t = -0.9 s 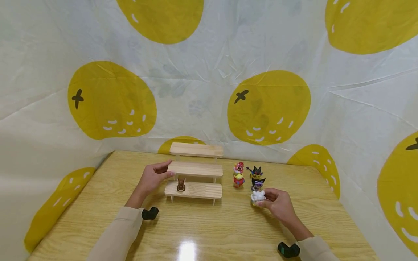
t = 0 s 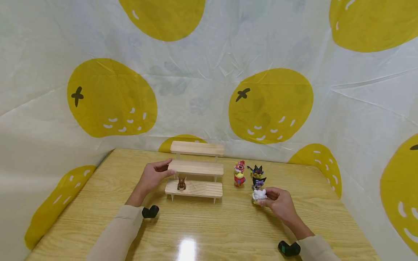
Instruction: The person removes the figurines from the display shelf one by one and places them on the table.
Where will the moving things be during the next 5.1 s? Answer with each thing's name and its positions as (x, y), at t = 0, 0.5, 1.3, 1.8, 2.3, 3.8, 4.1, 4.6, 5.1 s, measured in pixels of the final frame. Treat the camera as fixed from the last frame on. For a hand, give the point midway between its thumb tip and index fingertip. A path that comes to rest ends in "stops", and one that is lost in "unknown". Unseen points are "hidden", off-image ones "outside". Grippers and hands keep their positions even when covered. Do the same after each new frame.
right hand: (264, 197) (264, 197) (268, 191) (266, 186) (256, 189) (234, 189) (232, 189) (225, 190) (221, 189)

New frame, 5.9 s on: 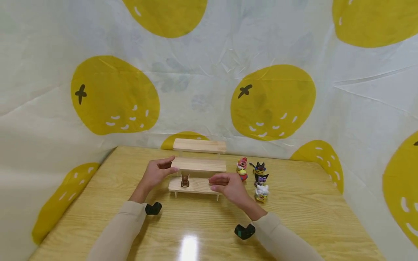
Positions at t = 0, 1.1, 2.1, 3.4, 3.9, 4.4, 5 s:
small brown figurine: (185, 181) (185, 181) (185, 182) (204, 184) (212, 184) (219, 185) (225, 185)
right hand: (214, 185) (194, 180) (184, 181) (206, 182) (214, 181) (221, 182) (227, 183)

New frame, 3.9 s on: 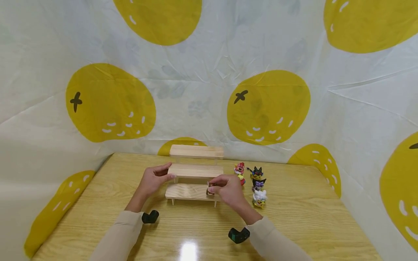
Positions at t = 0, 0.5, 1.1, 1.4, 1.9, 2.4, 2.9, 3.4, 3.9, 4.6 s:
small brown figurine: (210, 190) (216, 190) (222, 191) (225, 191) (229, 191) (233, 192) (234, 192) (236, 193) stops
right hand: (212, 187) (218, 187) (225, 188) (227, 189) (232, 189) (235, 191) (237, 192) (239, 193) stops

